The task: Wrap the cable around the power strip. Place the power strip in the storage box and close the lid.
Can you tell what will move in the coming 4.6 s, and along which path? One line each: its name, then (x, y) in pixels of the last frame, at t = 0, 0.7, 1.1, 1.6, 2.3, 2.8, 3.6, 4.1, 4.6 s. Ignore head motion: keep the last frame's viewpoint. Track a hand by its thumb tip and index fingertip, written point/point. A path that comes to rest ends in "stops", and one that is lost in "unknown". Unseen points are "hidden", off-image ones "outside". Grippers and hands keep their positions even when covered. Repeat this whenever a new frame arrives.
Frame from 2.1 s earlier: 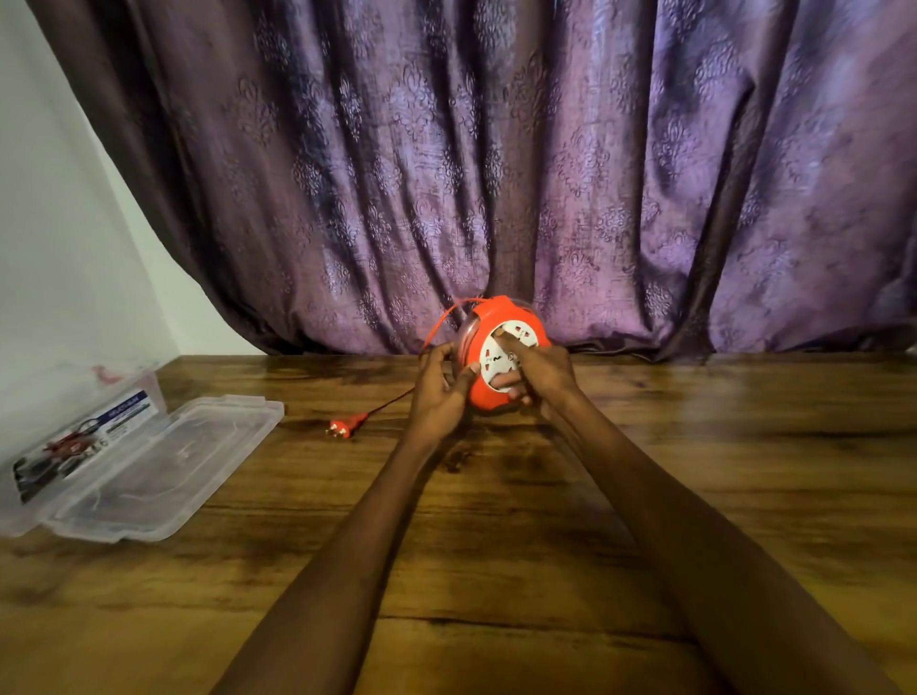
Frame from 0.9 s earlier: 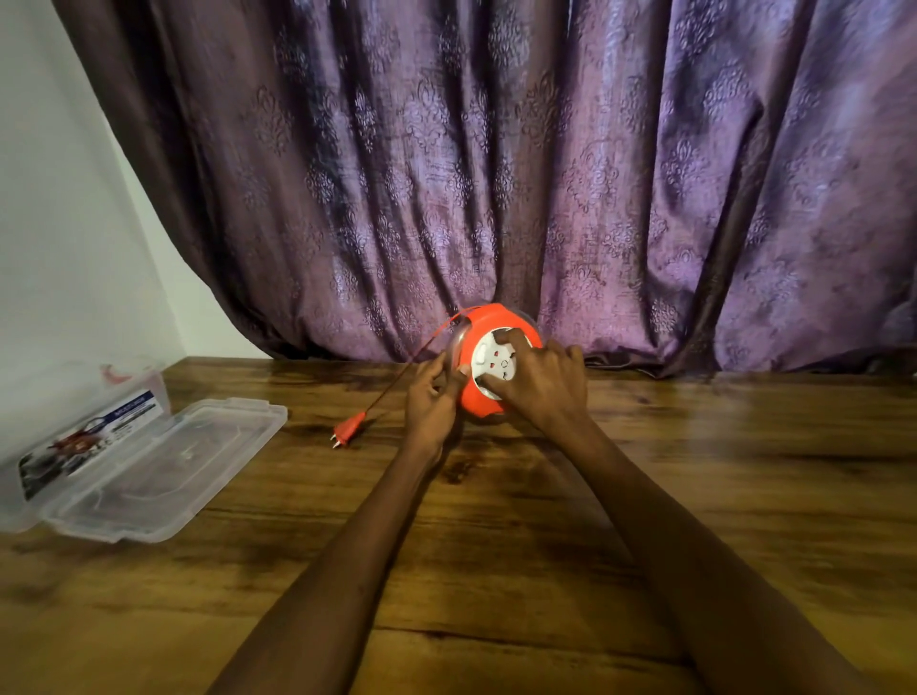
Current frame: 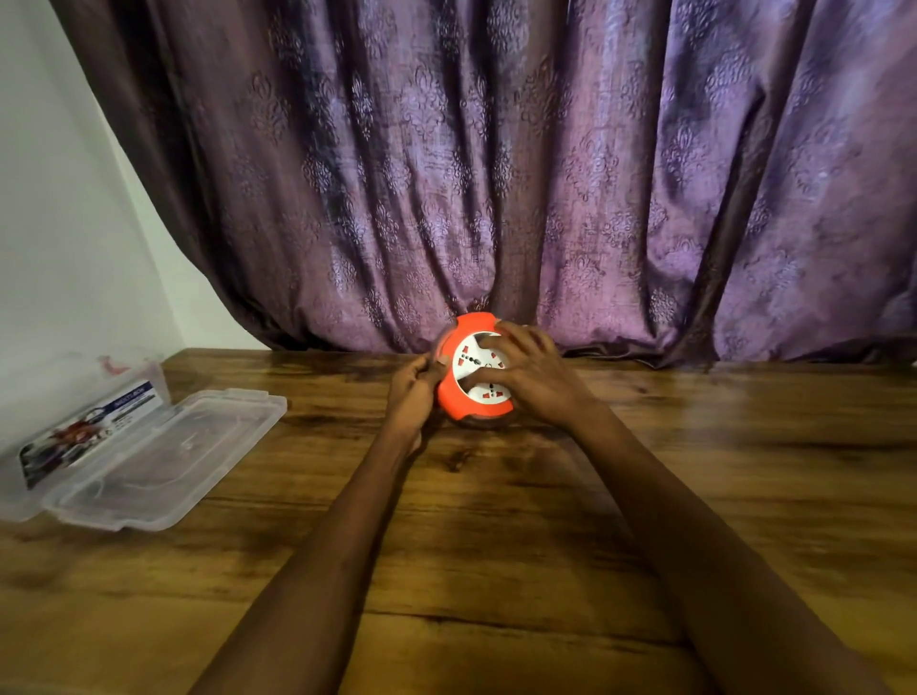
orange and white power strip reel: (477, 367) (494, 351) (478, 355) (475, 369) (257, 384) (207, 386) (550, 292) (580, 357) (564, 374)
clear plastic storage box: (75, 426) (75, 426) (75, 426) (75, 426) (75, 426) (24, 393) (541, 388) (566, 393) (565, 392)
left hand: (448, 359)/(455, 358) (464, 361)/(464, 352) (447, 363)/(451, 358) (434, 361)/(443, 362) (40, 447)/outside outside (469, 377)/(467, 371) (497, 389)/(495, 372) (499, 389)/(481, 358)
right hand: (498, 389)/(471, 383) (491, 370)/(493, 326) (496, 358)/(493, 333) (507, 355)/(502, 367) (322, 366)/(332, 373) (292, 365)/(305, 368) (585, 280)/(587, 280) (598, 333)/(600, 323) (583, 345)/(585, 327)

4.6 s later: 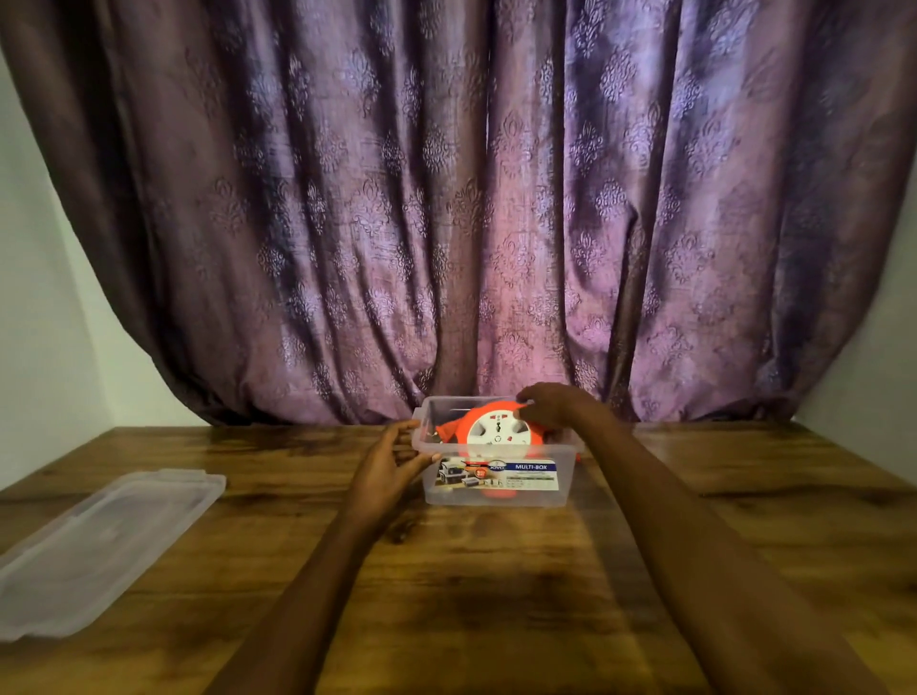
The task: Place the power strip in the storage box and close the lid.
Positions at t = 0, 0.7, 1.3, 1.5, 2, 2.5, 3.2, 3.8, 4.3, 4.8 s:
clear plastic lid: (100, 546) (100, 546) (166, 497) (270, 428) (405, 399) (487, 375) (495, 411) (497, 421) stops
left hand: (440, 457)/(423, 428) (285, 482)/(254, 465) (250, 493)/(229, 476) (293, 471)/(288, 442) (391, 445)/(384, 414) (363, 369)/(384, 360) (402, 420)/(411, 435) (414, 420)/(424, 420) (419, 415)/(423, 431) (380, 415)/(408, 418)
right hand: (517, 412)/(518, 396) (427, 430)/(420, 412) (403, 439)/(392, 431) (418, 434)/(409, 384) (488, 420)/(464, 394) (568, 382)/(569, 374) (580, 401)/(572, 417) (578, 418)/(573, 425) (571, 413)/(571, 435) (593, 412)/(572, 429)

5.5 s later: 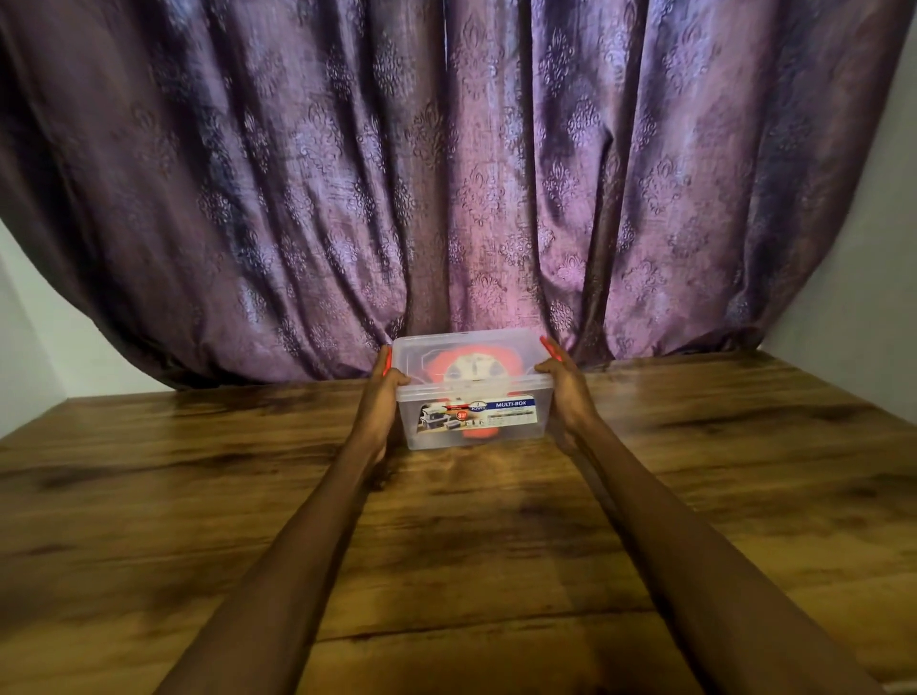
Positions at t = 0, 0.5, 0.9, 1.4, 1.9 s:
orange and white power strip reel: (474, 378) (474, 378) (388, 381) (131, 422) outside
clear plastic storage box: (474, 406) (467, 410) (388, 413) (143, 457) outside
clear plastic lid: (471, 363) (467, 364) (382, 363) (130, 410) outside
left hand: (409, 380)/(411, 343) (424, 390)/(422, 373) (366, 414)/(353, 396) (138, 460)/(110, 444) outside
right hand: (536, 372)/(538, 345) (499, 379)/(512, 349) (432, 377)/(448, 343) (204, 397)/(234, 364) outside/(29, 394)

